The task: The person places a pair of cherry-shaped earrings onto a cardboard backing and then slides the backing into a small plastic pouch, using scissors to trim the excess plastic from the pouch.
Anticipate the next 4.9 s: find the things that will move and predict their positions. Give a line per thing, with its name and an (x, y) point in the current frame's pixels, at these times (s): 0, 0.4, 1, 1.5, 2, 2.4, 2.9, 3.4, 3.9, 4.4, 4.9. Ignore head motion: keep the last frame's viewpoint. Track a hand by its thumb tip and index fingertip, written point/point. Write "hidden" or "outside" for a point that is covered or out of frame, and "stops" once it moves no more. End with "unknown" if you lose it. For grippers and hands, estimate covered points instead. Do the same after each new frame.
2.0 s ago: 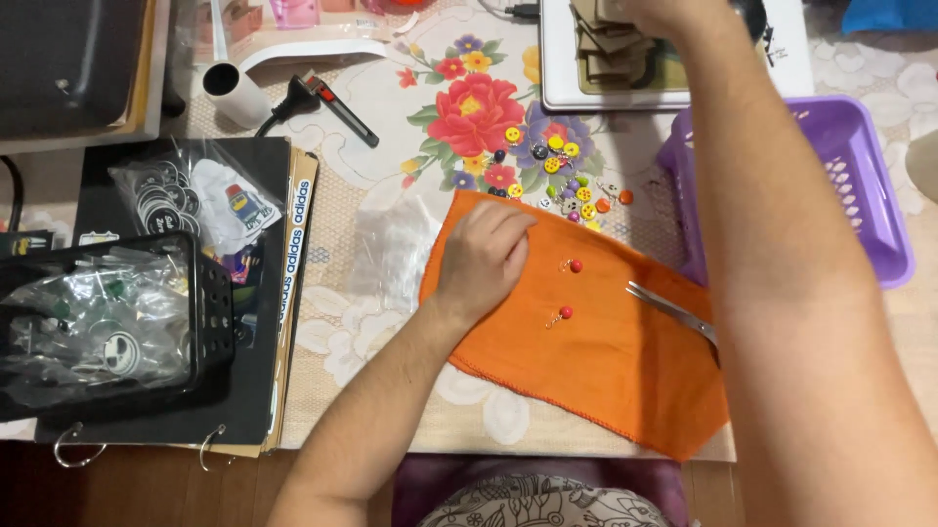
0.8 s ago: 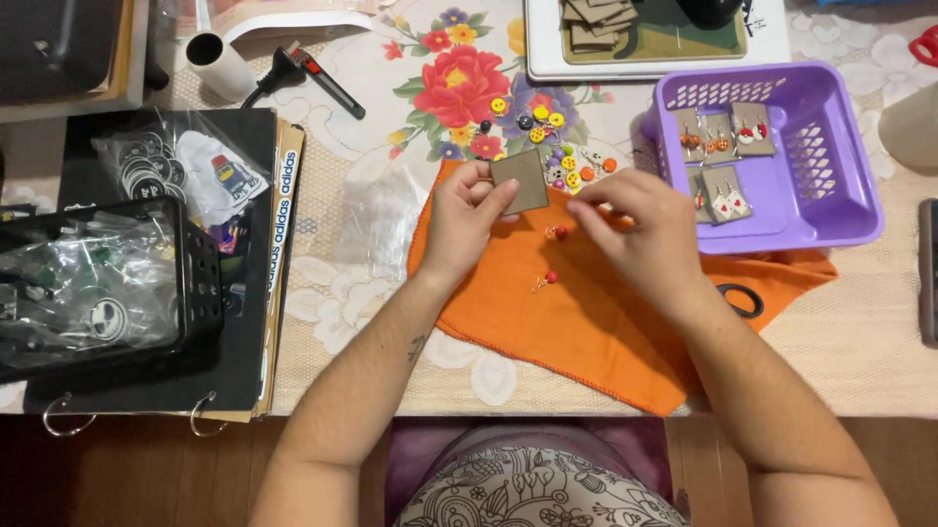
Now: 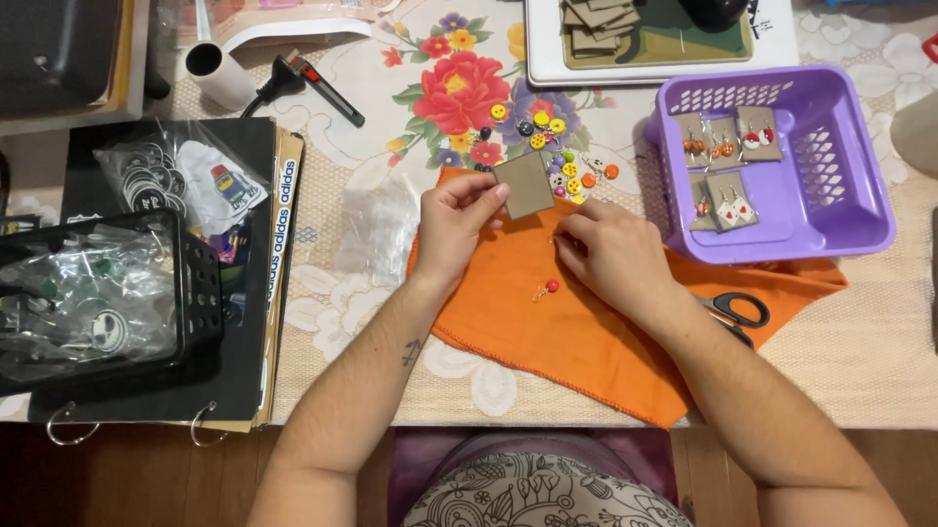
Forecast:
brown cardboard earring card: (523, 184) (524, 185) (525, 186) (524, 186) (539, 194) (558, 205) (562, 204) (562, 200) (539, 180) stops
red cherry earring: hidden hidden (570, 234) (572, 234) (556, 222) (551, 213) (542, 208) (533, 203) (524, 198) stops
left hand: (505, 190)/(502, 181) (503, 190)/(501, 182) (505, 192)/(502, 184) (504, 192)/(503, 183) (519, 202)/(516, 195) (539, 218)/(534, 208) (543, 220)/(543, 211) (541, 219)/(543, 211) (509, 192)/(516, 188) stops
right hand: (562, 244)/(564, 236) (566, 236)/(568, 243) (576, 237)/(575, 230) (580, 238)/(578, 230) (562, 220)/(563, 218) (560, 207)/(563, 205) (556, 210)/(559, 208) (553, 214)/(557, 214) (560, 263)/(558, 258) (546, 289)/(560, 286) (553, 293)/(565, 285)

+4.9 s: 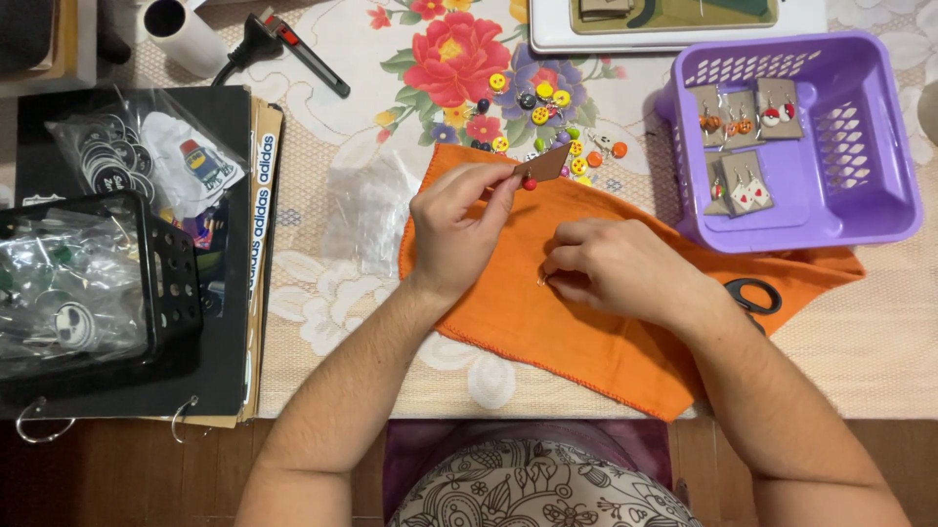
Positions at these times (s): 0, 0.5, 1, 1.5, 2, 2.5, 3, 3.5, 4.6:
brown cardboard earring card: (544, 164) (543, 169) (575, 194) (575, 193) (576, 194) (554, 188) (589, 164) (620, 160) (584, 196)
red cherry earring: (529, 183) (530, 188) (559, 215) (563, 214) (563, 215) (546, 201) (559, 176) (605, 176) (569, 203)
red cherry earring: (542, 277) (546, 259) hidden hidden hidden (569, 197) (583, 181) (628, 185) (586, 213)
left hand: (514, 175)/(519, 171) (515, 178)/(518, 175) (549, 207)/(547, 201) (550, 209)/(551, 205) (554, 210)/(556, 205) (524, 188)/(524, 182) (552, 151)/(556, 149) (584, 212)/(594, 192) (440, 186)/(458, 164)
right hand: (553, 283)/(565, 275) (556, 264)/(556, 257) (591, 192)/(599, 187) (589, 194)/(595, 187) (580, 195)/(590, 189) (615, 181)/(611, 173) (643, 139)/(648, 124) (681, 126)/(683, 149) (631, 181)/(633, 194)

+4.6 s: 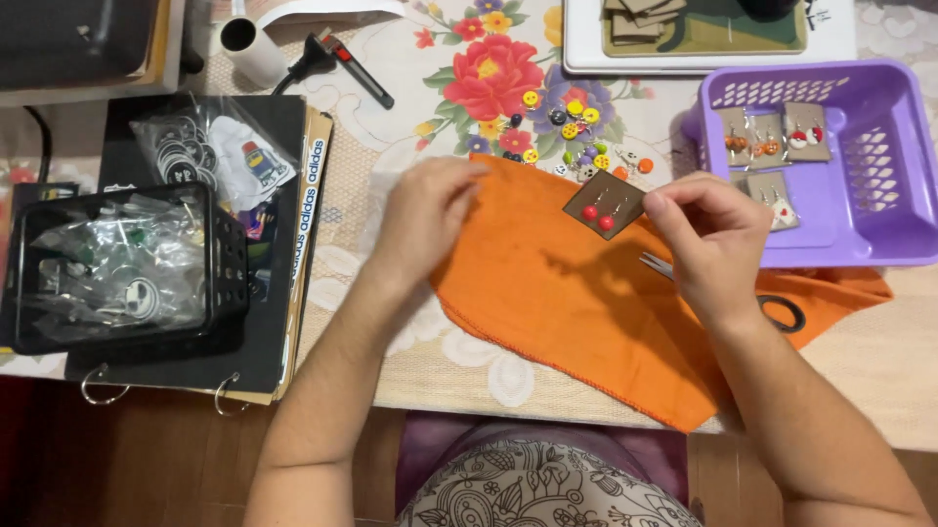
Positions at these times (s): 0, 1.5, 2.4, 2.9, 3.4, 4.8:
brown cardboard earring card: (605, 205) (624, 205) (614, 201) (807, 147) (837, 130) (805, 124)
red cherry earring: (591, 211) (605, 225) (582, 220) (771, 180) (786, 165) (764, 159)
red cherry earring: (607, 221) (630, 222) (609, 217) (802, 193) (824, 184) (802, 175)
small clear plastic pouch: hidden (517, 76) (650, 153) (729, 199) (734, 208) (700, 195)
left hand: (471, 191)/(488, 172) (513, 58)/(498, 47) (668, 90)/(672, 76) (727, 196)/(734, 170) (726, 197)/(729, 181) (701, 158)/(747, 141)
right hand: (650, 193)/(652, 205) (674, 171)/(675, 167) (651, 181)/(655, 180) outside outside outside

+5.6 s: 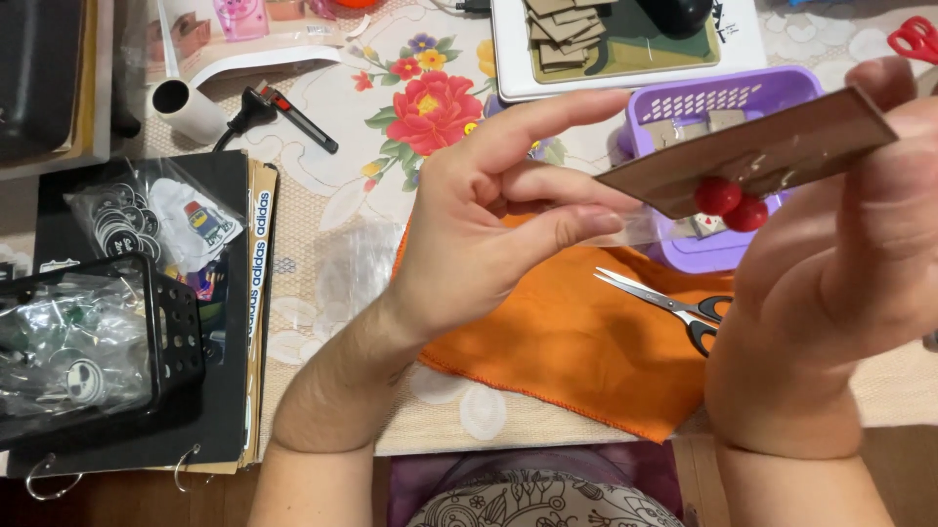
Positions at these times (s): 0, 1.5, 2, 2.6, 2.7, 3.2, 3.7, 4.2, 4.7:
brown cardboard earring card: (747, 154) (711, 161) (749, 165) (673, 170) (681, 165) (579, 229) (590, 230) (572, 285) (559, 288)
red cherry earring: (718, 195) (692, 199) (707, 201) (637, 208) (642, 195) (569, 241) (595, 245) (581, 298) (571, 296)
red cherry earring: (746, 212) (718, 215) (738, 217) (668, 212) (677, 205) (586, 244) (603, 251) (586, 301) (579, 299)
small clear plastic pouch: (623, 227) (589, 233) (604, 225) (596, 237) (584, 240) (496, 248) (492, 270) (504, 300) (507, 300)
left hand: (615, 219)/(611, 106) (595, 217)/(608, 161) (595, 217)/(580, 189) (607, 220)/(624, 189) (591, 204)/(620, 164) (535, 253)/(506, 278) (511, 280)/(519, 272) (517, 300)/(514, 289) (514, 302)/(511, 292)
right hand: (890, 141)/(859, 159) (838, 159)/(831, 154) (889, 159)/(869, 184) (781, 144)/(780, 137) (791, 136)/(785, 133) (635, 224)/(635, 226) (640, 230)/(645, 231) (627, 277)/(628, 277) (614, 283)/(613, 278)

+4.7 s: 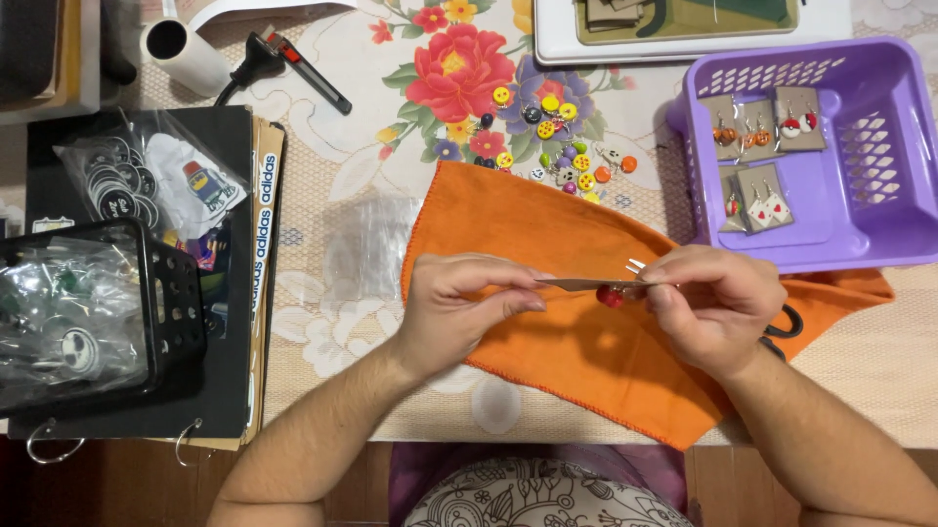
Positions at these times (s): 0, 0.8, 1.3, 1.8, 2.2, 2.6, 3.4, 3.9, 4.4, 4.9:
brown cardboard earring card: (592, 284) (584, 279) (571, 271) (564, 274) (564, 280) (561, 279) (553, 259) stops
red cherry earring: (605, 294) (588, 290) (575, 283) (567, 284) (565, 291) (562, 286) (548, 277) stops
red cherry earring: (614, 299) (609, 293) (592, 287) (586, 286) (586, 286) (583, 288) (563, 277) stops
small clear plastic pouch: (535, 297) (540, 301) (547, 305) (547, 308) (546, 321) (547, 318) stops
left hand: (542, 299)/(540, 288) (545, 297)/(547, 279) (556, 291)/(567, 267) (557, 292)/(562, 270) (554, 309)/(562, 287) (560, 299)/(563, 275) (550, 291)/(551, 279) (550, 288)/(554, 274) (557, 291)/(562, 272) (545, 289)/(540, 257)
right hand: (657, 284)/(655, 277) (636, 268)/(641, 273) (608, 253)/(612, 250) (603, 255)/(602, 249) (597, 260)/(596, 255) (599, 262)/(596, 256) (581, 284)/(581, 255) (577, 279)/(578, 260) (571, 283)/(573, 268) (571, 288)/(570, 273)

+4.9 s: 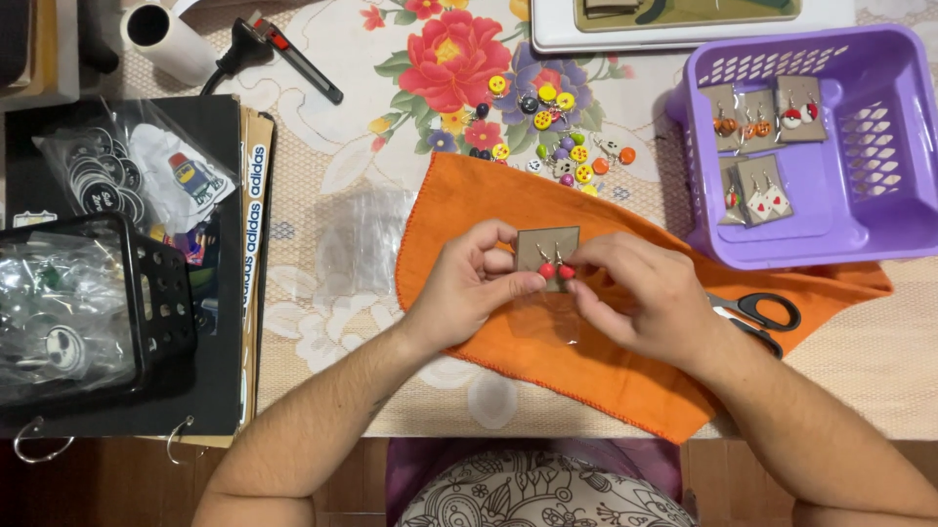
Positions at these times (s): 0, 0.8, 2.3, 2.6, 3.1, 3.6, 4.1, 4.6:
brown cardboard earring card: (547, 258) (541, 268) (548, 292) (545, 336) (545, 324) (544, 315) (551, 313) (557, 312)
red cherry earring: (547, 269) (531, 278) (537, 301) hidden hidden hidden hidden hidden
red cherry earring: (566, 271) (548, 281) (551, 299) hidden hidden hidden hidden hidden
small clear plastic pouch: (548, 307) (540, 303) (548, 297) (545, 336) (545, 324) (544, 315) (551, 313) (557, 312)
left hand: (543, 283)/(537, 250) (523, 248)/(518, 264) (541, 329)/(526, 252) (534, 380)/(579, 300) (532, 370)/(569, 292) (541, 342)/(569, 285) (532, 330)/(559, 280) (531, 320)/(553, 275)
right hand: (570, 281)/(569, 266) (563, 271)/(557, 268) (581, 285)/(573, 300) (585, 330)/(582, 342) (581, 321)/(585, 326) (583, 326)/(580, 321) (590, 328)/(585, 319) (587, 327)/(588, 326)

